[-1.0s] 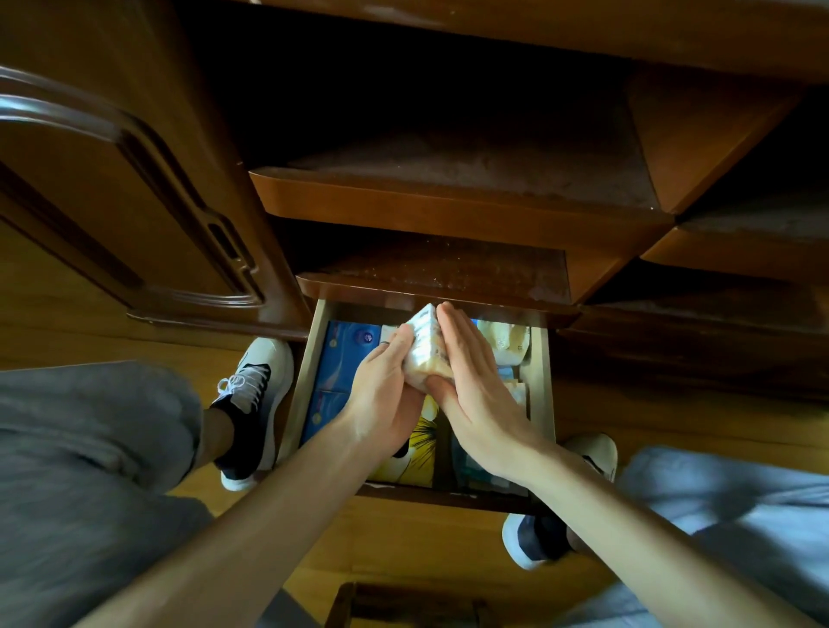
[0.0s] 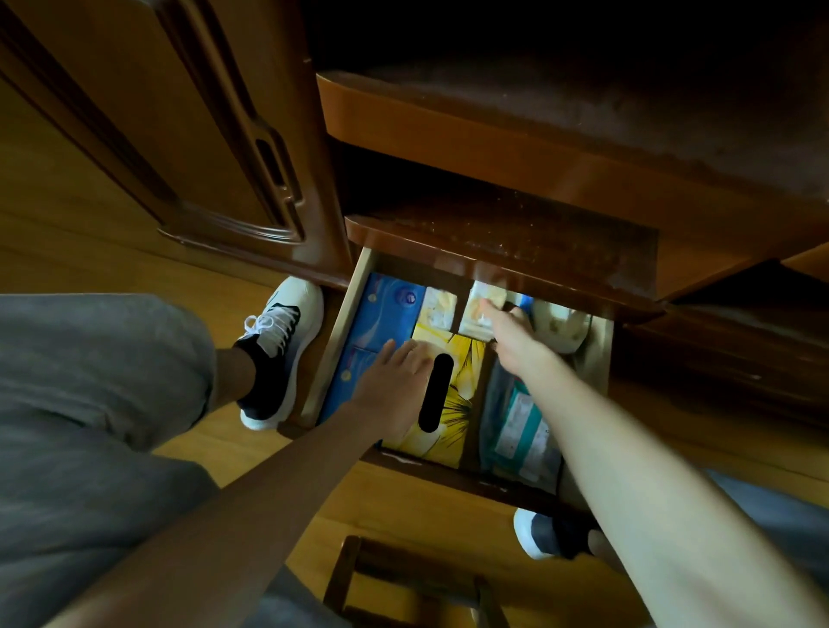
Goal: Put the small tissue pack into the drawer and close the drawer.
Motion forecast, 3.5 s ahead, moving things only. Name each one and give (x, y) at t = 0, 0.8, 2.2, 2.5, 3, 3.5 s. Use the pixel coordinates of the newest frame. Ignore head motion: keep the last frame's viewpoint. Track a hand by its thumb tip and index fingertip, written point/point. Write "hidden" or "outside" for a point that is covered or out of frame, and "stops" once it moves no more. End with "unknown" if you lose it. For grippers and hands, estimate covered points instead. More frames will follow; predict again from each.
small white and yellow tissue pack: (482, 311) (471, 313) (517, 356) (517, 356) hidden hidden
wooden drawer: (456, 383) (456, 383) (461, 374) (468, 351) (473, 320) (479, 295)
left hand: (414, 390)/(433, 350) (431, 389)/(434, 353) (376, 457)/(389, 440) (382, 413)/(395, 396) (408, 342)/(429, 253) (417, 271)/(430, 233)
right hand: (480, 298)/(498, 309) (468, 315)/(483, 321) (502, 496)/(500, 468) (513, 452)/(513, 422) (531, 383)/(581, 297) (547, 328)/(581, 281)

